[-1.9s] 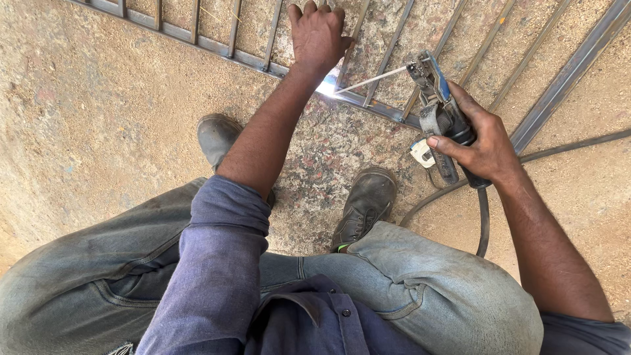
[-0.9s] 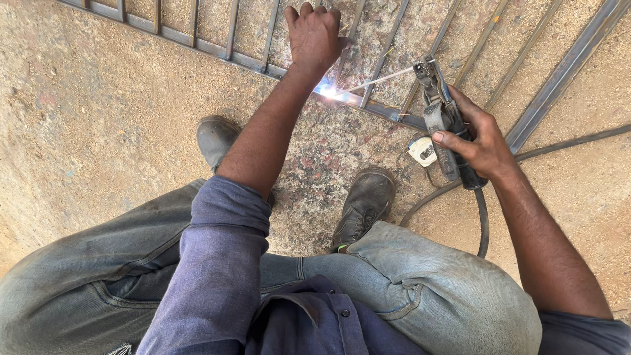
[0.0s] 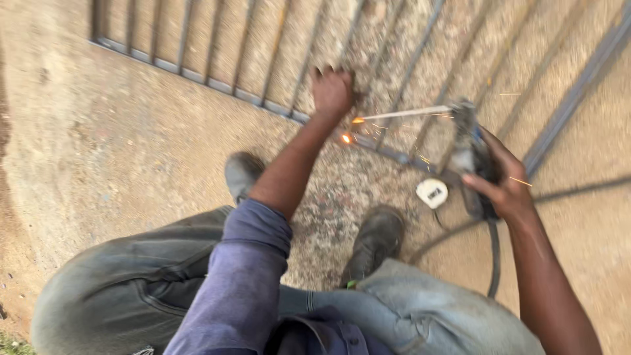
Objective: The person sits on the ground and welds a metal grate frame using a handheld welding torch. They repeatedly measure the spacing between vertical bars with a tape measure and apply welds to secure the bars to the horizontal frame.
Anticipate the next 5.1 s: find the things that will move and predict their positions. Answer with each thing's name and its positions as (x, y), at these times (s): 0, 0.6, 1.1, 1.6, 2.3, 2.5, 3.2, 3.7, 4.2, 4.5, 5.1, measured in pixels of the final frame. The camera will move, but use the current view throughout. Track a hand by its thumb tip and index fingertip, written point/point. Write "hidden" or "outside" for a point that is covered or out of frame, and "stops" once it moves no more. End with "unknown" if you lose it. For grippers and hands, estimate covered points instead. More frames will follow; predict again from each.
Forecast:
blue and black welding electrode holder: (475, 163) (576, 192) (607, 226) stops
white tape measure: (432, 192) (432, 192) (401, 194) (414, 197) (430, 193) (460, 175) (470, 136) (467, 136) (504, 152) stops
left hand: (364, 97)/(350, 80) (383, 175)/(395, 161) (389, 193)/(412, 189) (399, 197)/(414, 190) (402, 170)/(408, 160) (371, 124)/(367, 119) (379, 139)/(370, 138) stops
right hand: (465, 179)/(483, 130) (515, 143)/(552, 128) (476, 167)/(510, 154) (401, 199)/(416, 169) (417, 197)/(429, 179) (451, 179)/(453, 157) (469, 147)/(460, 132) (465, 148)/(459, 134) (497, 163)/(490, 148) (494, 164)/(490, 148) (494, 158)/(491, 145)

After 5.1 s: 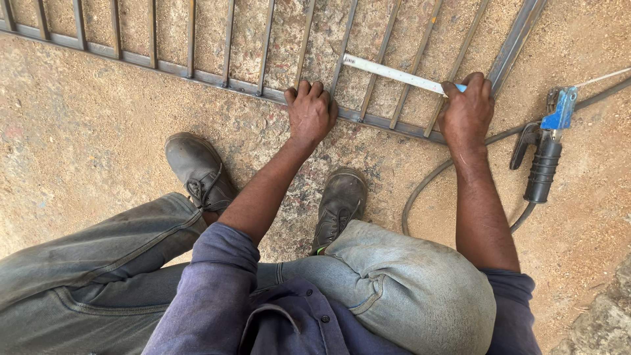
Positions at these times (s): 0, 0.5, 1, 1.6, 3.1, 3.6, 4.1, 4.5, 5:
blue and black welding electrode holder: (549, 143) (549, 143) (549, 143) (549, 143) (444, 128) (424, 110) (421, 114) (423, 114) (427, 114)
white tape measure: (459, 89) (418, 81) (415, 78) (382, 138) stops
left hand: (330, 99)/(324, 99) (330, 99)/(323, 102) (329, 86)/(321, 89) (331, 85)/(338, 30) (317, 56)/(339, 38) (322, 57)/(338, 32) (314, 56)/(340, 31) stops
right hand: (449, 99)/(444, 87) (420, 96)/(408, 79) (411, 94)/(402, 67) (433, 114)/(445, 94) (438, 167)/(459, 119) (418, 153)/(441, 103) (413, 163)/(438, 101) (414, 162)/(440, 103) (420, 154)/(443, 104)

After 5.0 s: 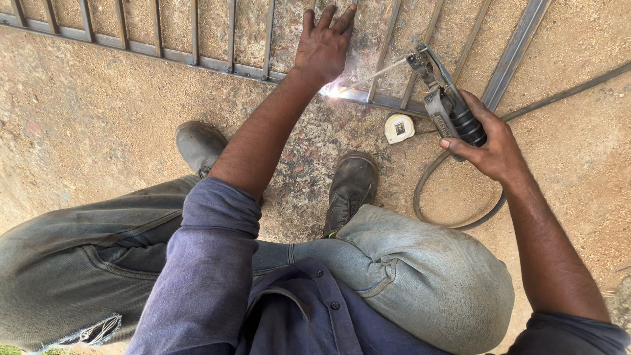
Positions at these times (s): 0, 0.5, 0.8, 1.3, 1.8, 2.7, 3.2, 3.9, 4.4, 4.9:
blue and black welding electrode holder: (447, 102) (443, 101) (441, 102) (569, 128) (550, 150) (540, 152) stops
white tape measure: (399, 128) (399, 128) (399, 128) (399, 128) (414, 141) (463, 136) (481, 80) (468, 77) (479, 80) (426, 103)
left hand: (329, 48)/(350, 18) (327, 44)/(350, 20) (329, 39)/(351, 14) (355, 64)/(379, 36) (382, 140)/(413, 151) (429, 93)/(408, 103) (407, 101)/(398, 95) (406, 101)/(395, 97) (419, 100)/(404, 91) (455, 126)/(447, 62)
right hand: (440, 145)/(464, 91) (435, 149)/(458, 91) (437, 148)/(459, 93) (547, 159)/(578, 154) (535, 166)/(575, 165) (453, 137)/(462, 120) (487, 89)/(474, 75) (474, 91)/(463, 76) (470, 96)/(466, 79) (440, 88)/(441, 85)

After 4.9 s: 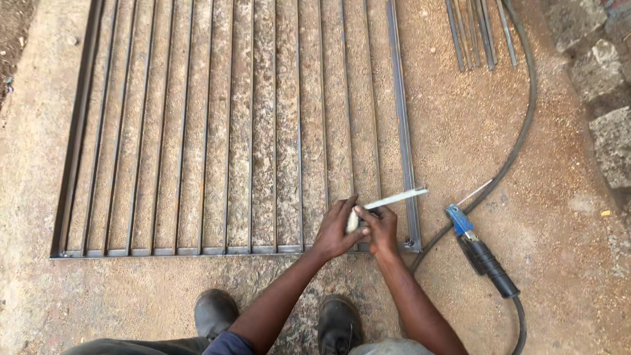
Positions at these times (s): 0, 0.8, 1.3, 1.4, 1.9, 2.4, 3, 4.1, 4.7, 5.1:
white tape measure: (354, 221) (298, 202) (287, 201) (284, 203) (288, 203) (307, 202) (317, 201) (287, 201) (258, 201) (257, 206)
left hand: (371, 229)/(353, 194) (309, 206)/(306, 205) (297, 204)/(292, 201) (295, 205)/(289, 203) (296, 204)/(292, 202) (313, 204)/(309, 203) (322, 203)/(318, 201) (295, 204)/(291, 201) (270, 204)/(265, 203) (266, 208)/(263, 205)
right hand: (359, 210)/(361, 208) (375, 234)/(388, 222) (375, 238)/(387, 232) (375, 237)/(387, 233) (378, 236)/(386, 235) (377, 235)/(386, 234) (378, 233)/(385, 234) (349, 236)/(357, 233) stops

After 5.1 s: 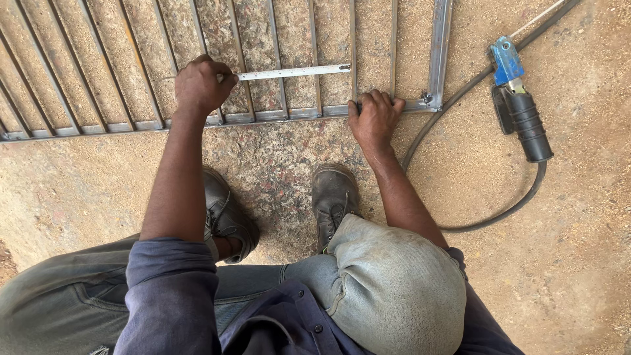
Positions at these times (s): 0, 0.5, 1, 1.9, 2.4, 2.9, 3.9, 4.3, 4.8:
blue and black welding electrode holder: (518, 99) (518, 99) (521, 101) (472, 124) (463, 127) (466, 130) (471, 129) (468, 128) (512, 137)
left hand: (235, 80)/(230, 75) (234, 80)/(228, 76) (293, 59)/(281, 32) (332, 73)/(362, 55) (336, 68)/(361, 58) (336, 73)/(361, 57) (339, 67)/(355, 61) (334, 72)/(360, 61) (365, 65)/(391, 54)
right hand: (349, 105)/(361, 99) (348, 105)/(362, 98) (498, 106)/(541, 85) (464, 156)/(474, 97) (454, 170)/(460, 103) (456, 170)/(465, 106) (459, 159)/(470, 103) (457, 152)/(469, 99) (494, 163)/(512, 109)

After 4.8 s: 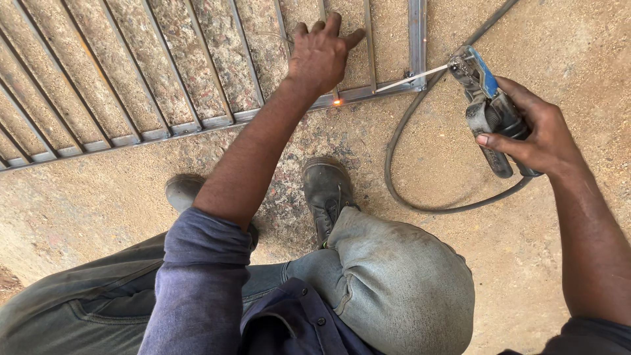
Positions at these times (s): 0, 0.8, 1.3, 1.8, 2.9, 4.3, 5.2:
blue and black welding electrode holder: (494, 108) (477, 121) (475, 133) (476, 131) (489, 113) (507, 103) (433, 63)
white tape measure: hidden hidden hidden hidden hidden (152, 4) (142, 157)
left hand: (334, 47)/(360, 32) (344, 50)/(366, 37) (342, 49)/(367, 35) (345, 47)/(367, 37) (347, 49)/(366, 38) (174, 3)/outside (95, 128)/(132, 118)
right hand: (478, 138)/(492, 78) (466, 162)/(479, 97) (459, 169)/(473, 110) (460, 170)/(476, 107) (471, 150)/(486, 84) (483, 114)/(499, 55) (232, 101)/(202, 41)

